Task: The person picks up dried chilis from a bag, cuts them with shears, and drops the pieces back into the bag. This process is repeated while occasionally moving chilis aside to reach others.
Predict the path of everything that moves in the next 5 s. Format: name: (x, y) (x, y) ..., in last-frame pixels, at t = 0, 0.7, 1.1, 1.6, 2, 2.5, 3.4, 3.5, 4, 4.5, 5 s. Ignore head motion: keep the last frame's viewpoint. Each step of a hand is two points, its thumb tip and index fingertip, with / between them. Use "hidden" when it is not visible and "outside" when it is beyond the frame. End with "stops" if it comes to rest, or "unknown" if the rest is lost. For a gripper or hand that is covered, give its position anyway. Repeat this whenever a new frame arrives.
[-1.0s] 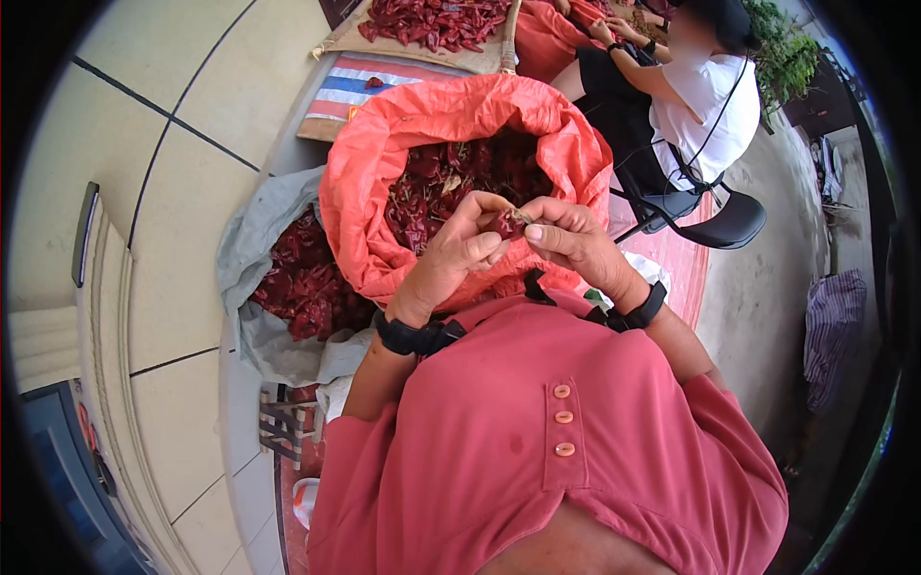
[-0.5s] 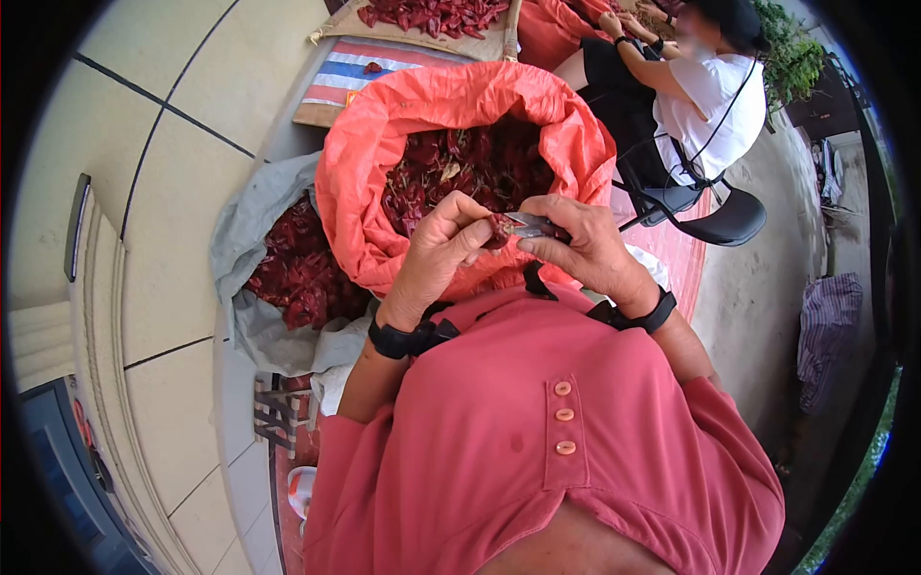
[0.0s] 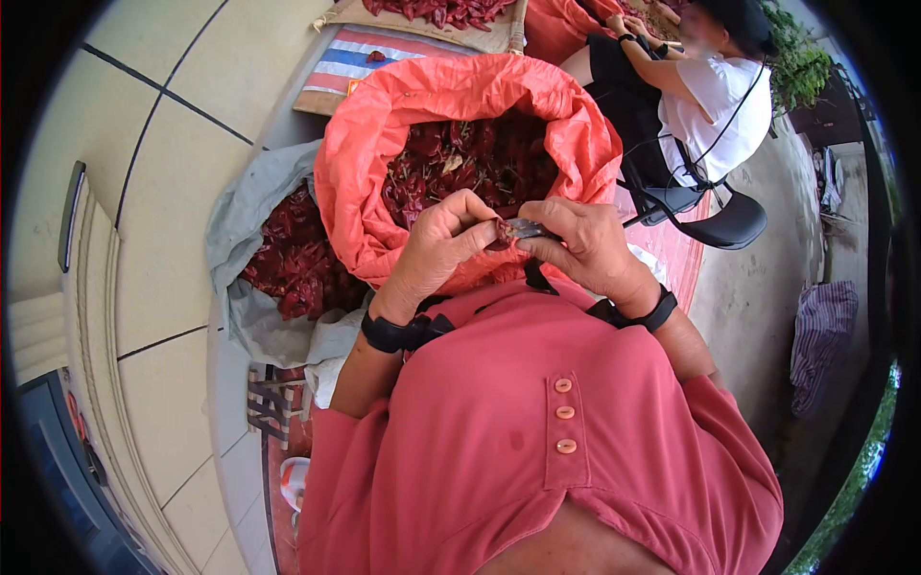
small metal shears: (528, 229) (534, 225) (534, 233) (530, 235) (529, 232) (523, 230) (552, 201) (562, 191) (646, 193) (616, 200) (575, 211)
dried red chili: (499, 234) (504, 229) (493, 218) (492, 218) (491, 216) (493, 216) (509, 211) (513, 212) (491, 216) (471, 227) (486, 221)
left hand: (495, 223)/(491, 222) (494, 218)/(490, 215) (484, 212)/(483, 209) (484, 215)/(480, 212) (481, 215)/(478, 210) (485, 216)/(479, 213) (499, 211)/(494, 207) (503, 212)/(499, 205) (478, 208)/(482, 208) (459, 215)/(469, 213) (479, 211)/(485, 211)
right hand: (526, 248)/(526, 216) (529, 240)/(530, 212) (523, 256)/(518, 229) (516, 256)/(517, 225) (514, 254)/(512, 224) (512, 249)/(509, 226) (519, 215)/(524, 202) (529, 210)/(533, 202) (620, 193)/(620, 192) (622, 259)/(628, 260) (542, 219)/(542, 203)

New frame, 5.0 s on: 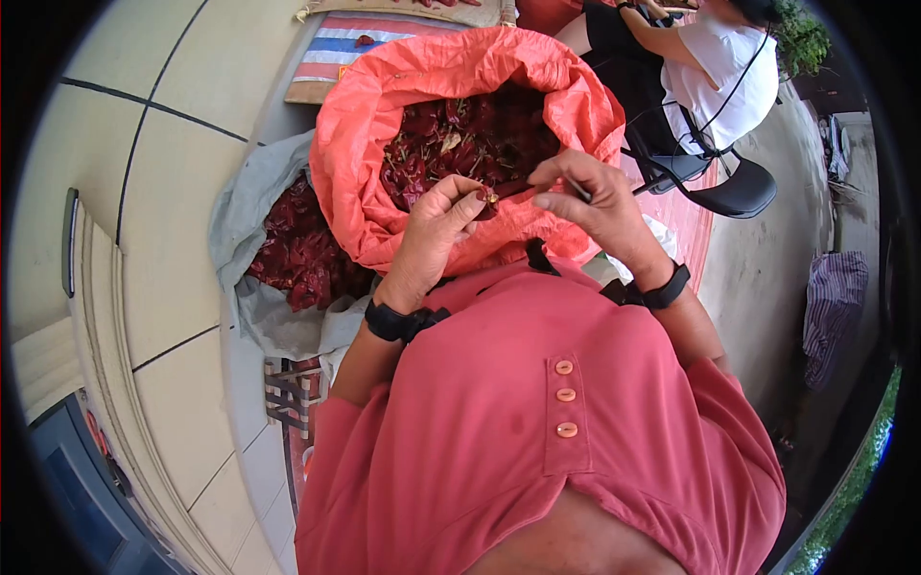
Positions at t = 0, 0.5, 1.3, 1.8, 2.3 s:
small metal shears: (577, 188) (563, 170) (627, 242) (644, 251) (548, 163)
left hand: (477, 194)/(483, 193) (451, 204)/(461, 200) (454, 177)/(456, 163) (470, 187)/(473, 170) (493, 182)/(487, 161)
right hand: (543, 199)/(542, 182) (540, 178)/(542, 174) (616, 244)/(615, 239) (630, 246)/(628, 240) (535, 176)/(533, 173)

